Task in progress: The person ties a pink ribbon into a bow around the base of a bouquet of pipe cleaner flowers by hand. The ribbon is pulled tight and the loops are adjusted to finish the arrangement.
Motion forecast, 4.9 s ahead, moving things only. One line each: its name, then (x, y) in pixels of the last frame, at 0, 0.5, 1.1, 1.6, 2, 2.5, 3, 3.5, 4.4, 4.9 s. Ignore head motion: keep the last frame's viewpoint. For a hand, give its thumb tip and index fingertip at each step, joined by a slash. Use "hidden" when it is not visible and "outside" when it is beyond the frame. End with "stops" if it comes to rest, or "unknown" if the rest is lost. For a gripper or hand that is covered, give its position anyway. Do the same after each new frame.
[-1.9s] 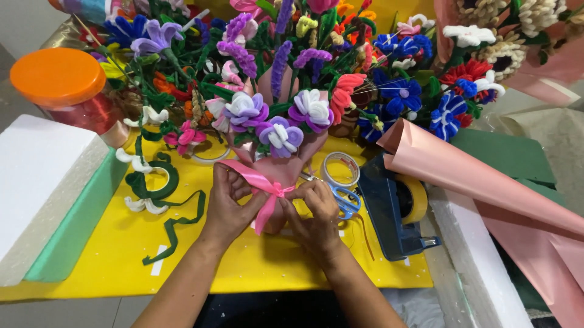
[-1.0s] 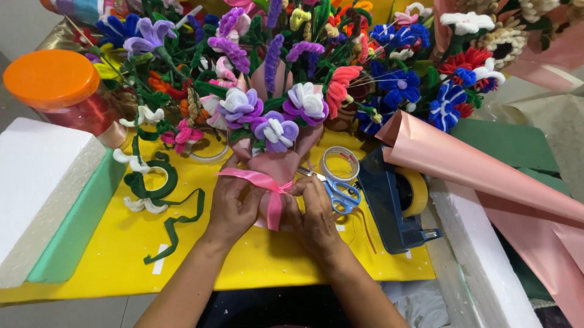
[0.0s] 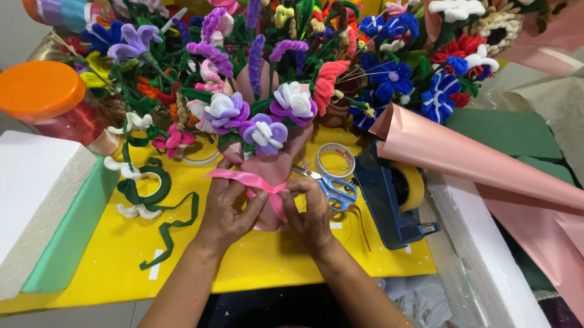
left hand: (264, 194)/(260, 190) (265, 192)/(262, 192) (264, 190)/(264, 190) (272, 197)/(260, 195) (274, 197)/(261, 187) (270, 190)/(263, 187) (273, 191)/(267, 186) (269, 184)/(269, 183) (270, 177)/(269, 179) (268, 176)/(266, 179)
right hand: (281, 192)/(287, 188) (282, 193)/(278, 185) (276, 199)/(269, 198) (282, 197)/(287, 197) (284, 194)/(283, 194) (278, 189)/(278, 188) (283, 190)/(287, 183) (281, 185)/(283, 179) (282, 180)/(281, 176) (284, 183)/(284, 173)

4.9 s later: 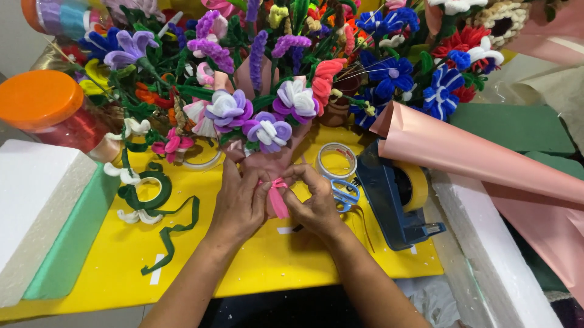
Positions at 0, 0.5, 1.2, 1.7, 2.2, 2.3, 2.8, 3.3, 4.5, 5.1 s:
left hand: (266, 180)/(265, 182) (263, 187)/(259, 182) (263, 182)/(262, 182) (279, 189)/(271, 184) (273, 188)/(270, 185) (275, 188)/(272, 188) (276, 185)/(274, 189) (277, 186)/(275, 188) (263, 200)/(253, 193) (254, 189)/(254, 189)
right hand: (282, 186)/(282, 176) (282, 185)/(282, 180) (288, 185)/(287, 181) (285, 185)/(287, 176) (286, 187)/(286, 186) stops

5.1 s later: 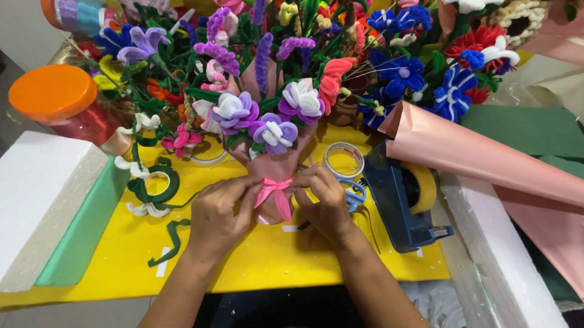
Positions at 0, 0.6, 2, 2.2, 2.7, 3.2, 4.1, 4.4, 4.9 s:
purple pipe cleaner bouquet in pink wrap: (271, 134) (272, 134) (271, 136) (272, 135) (267, 133) (265, 131) (270, 120) stops
left hand: (259, 186)/(260, 185) (258, 187)/(258, 185) (272, 194)/(243, 174) (281, 196)/(236, 163) (273, 184)/(254, 155) (270, 185)/(252, 154) (259, 186)/(250, 158) (262, 186)/(251, 161) (260, 193)/(252, 173)
right hand: (292, 182)/(290, 185) (295, 179)/(305, 188) (282, 199)/(290, 196) (284, 199)/(294, 195) (294, 215)/(299, 219) (307, 196)/(299, 193) (281, 185)/(302, 151) (279, 184)/(283, 168) (278, 177)/(282, 148)

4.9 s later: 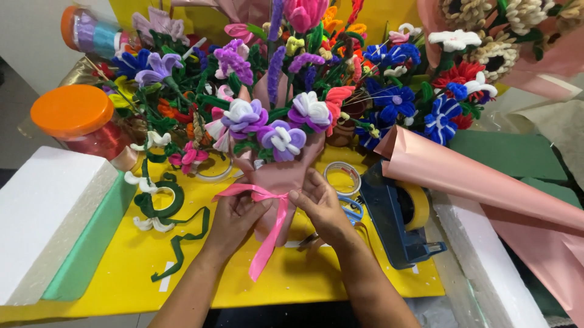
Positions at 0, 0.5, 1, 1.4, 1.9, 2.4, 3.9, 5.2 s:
purple pipe cleaner bouquet in pink wrap: (278, 139) (308, 136) (293, 116) (288, 126) (279, 135) (281, 133) (282, 137) (290, 141)
pink satin ribbon: (276, 198) (285, 191) (294, 183) (282, 189) (263, 190) (266, 188) (273, 196) (273, 203)
left hand: (266, 208)/(258, 188) (290, 192)/(277, 172) (286, 191)/(273, 178) (286, 196)/(274, 186) (281, 186)/(273, 207) (247, 176)/(262, 197) (258, 189)/(258, 167) (289, 205)/(264, 172)
right hand: (285, 192)/(289, 165) (300, 178)/(304, 153) (302, 170)/(317, 135) (300, 195)/(308, 196) (298, 193)/(304, 194) (299, 193)/(298, 193) (305, 192)/(311, 195) (294, 200)/(308, 208)

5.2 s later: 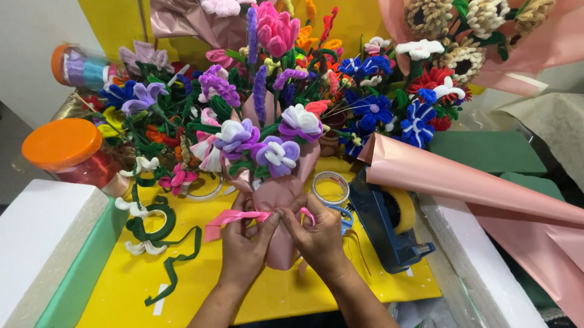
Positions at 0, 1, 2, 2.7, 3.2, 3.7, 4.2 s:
purple pipe cleaner bouquet in pink wrap: (273, 155) (255, 162) (259, 167) (270, 167) stops
pink satin ribbon: (260, 216) (274, 214) (270, 217) (261, 220) (252, 219) stops
left hand: (276, 216)/(251, 186) (267, 214)/(241, 204) (270, 218)/(239, 195) (272, 217)/(235, 190) (280, 217)/(234, 189) (278, 215)/(246, 190) (271, 214)/(238, 187)
right hand: (280, 211)/(294, 218) (424, 233)/(415, 240) (427, 258)/(425, 267) (294, 245)/(292, 237) (280, 218)/(287, 197) (282, 214)/(281, 200) (279, 213)/(280, 202)

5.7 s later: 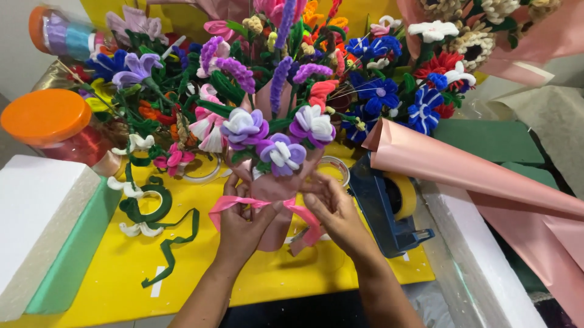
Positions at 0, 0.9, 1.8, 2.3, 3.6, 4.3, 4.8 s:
pink satin ribbon: (269, 204) (264, 201) (281, 205) (274, 207) (275, 216) (282, 216) (273, 222)
left hand: (283, 205)/(243, 166) (256, 207)/(253, 190) (260, 211)/(252, 191) (256, 205)/(263, 200) (271, 213)/(276, 202) (271, 223)/(280, 208) (272, 217)/(265, 187)
right hand: (304, 195)/(306, 171) (294, 203)/(284, 206) (285, 213)/(285, 206) (298, 201)/(288, 206) (278, 242)/(270, 232) (293, 220)/(284, 211) (271, 242)/(269, 227)

